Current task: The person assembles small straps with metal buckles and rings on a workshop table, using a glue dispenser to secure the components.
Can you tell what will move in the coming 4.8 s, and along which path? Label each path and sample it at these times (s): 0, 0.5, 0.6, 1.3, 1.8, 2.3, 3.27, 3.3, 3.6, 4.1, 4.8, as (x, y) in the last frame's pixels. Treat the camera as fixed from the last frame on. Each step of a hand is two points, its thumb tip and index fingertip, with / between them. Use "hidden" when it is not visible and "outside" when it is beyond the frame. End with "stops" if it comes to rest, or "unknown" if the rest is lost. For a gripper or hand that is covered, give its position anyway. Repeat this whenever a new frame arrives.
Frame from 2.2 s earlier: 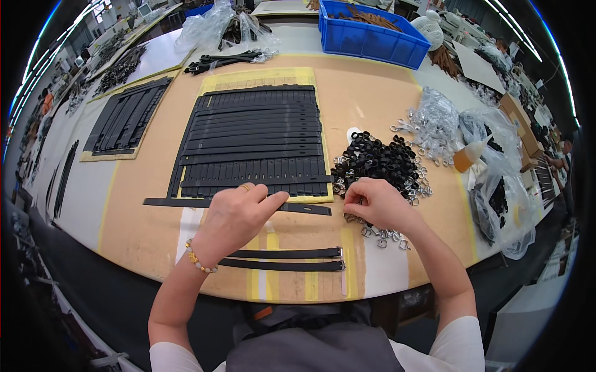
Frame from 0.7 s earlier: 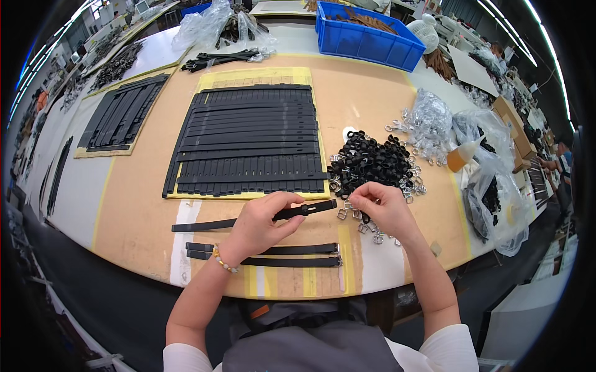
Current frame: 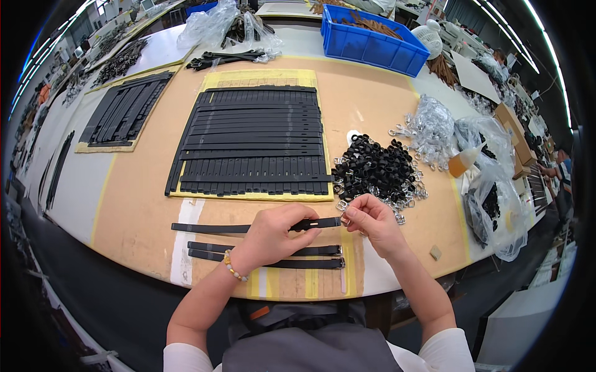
black strap with slot: (257, 228) (250, 235) (250, 235) (254, 242) (256, 246) (261, 237) (260, 241) (260, 242) (260, 242) (260, 243) (266, 237)
silver metal buckle: (345, 220) (324, 230) (322, 233) (323, 234) (325, 234) (327, 234) (326, 239) (326, 239) hidden hidden hidden
left hand: (315, 231)/(314, 217) (319, 237)/(316, 226) (320, 240)/(317, 228) (323, 243)/(319, 230) (322, 249)/(320, 235) (319, 243)/(316, 231) (313, 247)/(311, 234) (313, 247)/(311, 234) (313, 248)/(311, 234) (313, 249)/(312, 235) (312, 244)/(318, 230)
right hand: (347, 212)/(347, 213) (331, 232)/(332, 227) (328, 236)/(328, 229) (326, 233)/(326, 226) (321, 237)/(329, 234) (347, 230)/(335, 224) (323, 238)/(321, 243) (323, 238)/(321, 243) (323, 239)/(322, 244) (323, 241)/(322, 246) (316, 244)/(321, 248)

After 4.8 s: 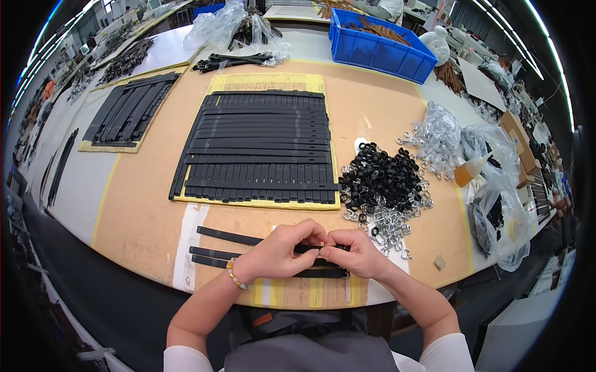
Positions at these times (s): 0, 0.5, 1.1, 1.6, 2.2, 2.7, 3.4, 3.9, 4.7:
black strap with slot: (263, 185) (262, 184) (247, 213) (260, 229) (263, 233) (258, 238) (254, 240) (255, 242) (252, 248)
silver metal buckle: hidden hidden hidden hidden hidden hidden (343, 225) (342, 238) (326, 246)
small black loop ring: hidden hidden hidden (365, 203) (370, 227) (345, 229) (309, 231) (313, 239) hidden
left hand: (317, 254)/(323, 239) (312, 246)/(312, 243) (304, 220)/(315, 204) (316, 228)/(314, 216) (324, 238)/(324, 225) (321, 241)/(321, 228) (317, 238)/(313, 227) (321, 248)/(317, 235) (320, 254)/(317, 242)
right hand: (321, 253)/(325, 257) (334, 188)/(337, 175) (362, 203)/(363, 203) (367, 209)/(369, 205) (369, 232)/(370, 227) (348, 227)/(346, 221) (348, 225)/(351, 220) (343, 239)/(348, 235) (326, 250)/(327, 242)

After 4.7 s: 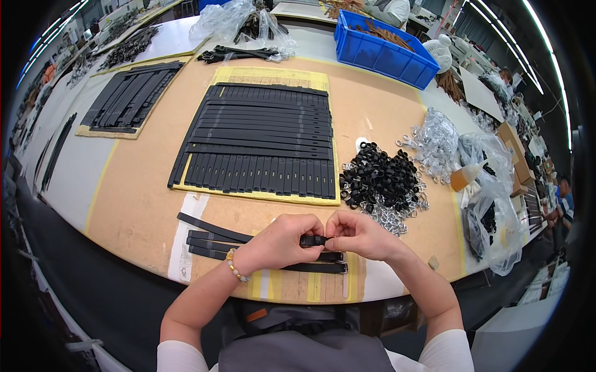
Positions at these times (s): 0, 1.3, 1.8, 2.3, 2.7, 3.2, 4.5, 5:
black strap with slot: (253, 240) (260, 238) (260, 237) (261, 237) (266, 236) (268, 225) (273, 238) (273, 238)
black strap with slot: hidden hidden hidden hidden hidden hidden (293, 202) (309, 246)
silver metal buckle: (327, 241) hidden hidden hidden hidden (344, 219) (291, 210) (291, 210)
left hand: (320, 249)/(318, 237) (324, 250)/(326, 236) (316, 246)/(315, 233) (317, 247)/(317, 234) (317, 248)/(323, 231) (305, 225)/(307, 220) (183, 166)/(188, 161) (328, 258)/(341, 238)
right hand: (326, 245)/(327, 237) (322, 243)/(319, 243) (327, 238)/(325, 243) (326, 237)/(326, 244) (323, 236)/(326, 242) (326, 193)/(332, 194) (373, 211)/(370, 209) (388, 245)/(381, 239)

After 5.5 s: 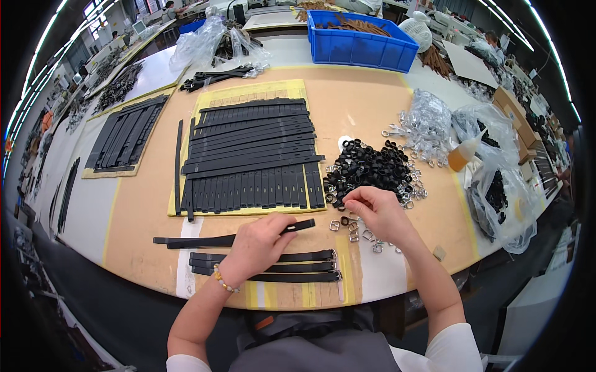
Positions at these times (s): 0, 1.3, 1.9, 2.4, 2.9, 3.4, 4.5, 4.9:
black strap with slot: (223, 241) (203, 230) stops
black strap with slot: (242, 239) (248, 241) (250, 247) (250, 249) (248, 249) (247, 245) (246, 247) (243, 253)
silver metal buckle: (334, 225) (334, 225) (334, 225) (334, 225) (333, 227) (334, 227) (323, 228) (311, 246)
small black loop ring: (343, 204) (329, 231) (332, 236) (299, 237) hidden hidden hidden hidden
left hand: (298, 237)/(295, 225) (309, 240)/(308, 228) (310, 249)/(310, 236) (309, 246)/(306, 230) (304, 244)/(297, 233) (303, 240)/(298, 228) (306, 240)/(301, 230) (310, 255)/(307, 241)
right hand: (347, 208)/(348, 207) (333, 231)/(323, 222) (335, 234)/(331, 225) (346, 216)/(344, 210) (338, 231)/(341, 225) (340, 231)/(340, 225) (330, 230)/(332, 225) (317, 248)/(317, 241)

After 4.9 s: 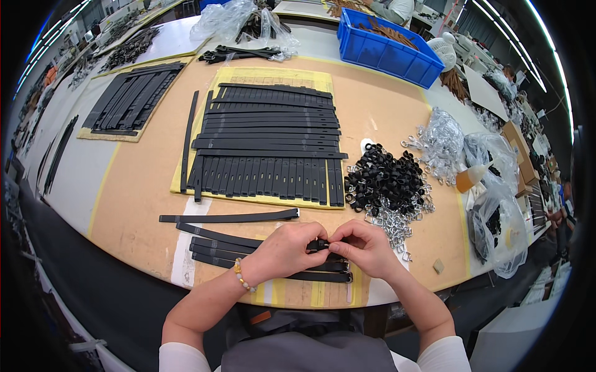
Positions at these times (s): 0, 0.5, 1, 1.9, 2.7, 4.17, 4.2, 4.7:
black strap with slot: (230, 219) (230, 219) (230, 219) (230, 219) (230, 219) (252, 237) (250, 239) hidden
black strap with slot: (253, 244) (257, 247) (270, 242) (263, 245) (264, 245) (266, 246) (266, 246) hidden
bunch of buckled black straps: (270, 268) (270, 268) (270, 268) (270, 268) (270, 268) (270, 268) (270, 268) (271, 253)
left hand: (326, 253)/(324, 239) (328, 257)/(327, 243) (329, 252)/(331, 238) (323, 257)/(322, 243) (322, 255)/(322, 243) (301, 238)/(302, 230) (302, 238)/(303, 230) (259, 270)/(257, 239)
right hand: (333, 247)/(333, 239) (329, 248)/(334, 236) (362, 241)/(349, 233) (335, 248)/(334, 250) (333, 250)/(333, 249) (325, 244)/(339, 242) (326, 245)/(340, 239) (258, 282)/(271, 233)

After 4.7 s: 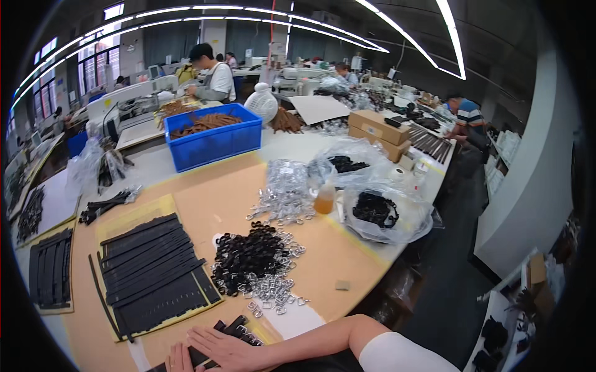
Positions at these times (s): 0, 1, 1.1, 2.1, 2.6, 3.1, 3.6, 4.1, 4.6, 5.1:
black strap with slot: (101, 298) (101, 298) (101, 298) (101, 298) (102, 298) (123, 337) (170, 354) (194, 363) (186, 344) (183, 344)
bunch of buckled black straps: (200, 353) outside outside (89, 360) stops
left hand: (201, 369)/(184, 349) outside outside unknown
right hand: outside/(191, 340) outside/(187, 346) outside/(185, 346) outside/(193, 367) outside/(195, 369) (202, 362)/(190, 348) (230, 358)/(231, 359) (248, 337)/(250, 337) (249, 289)/(256, 283) (245, 299)/(244, 296)

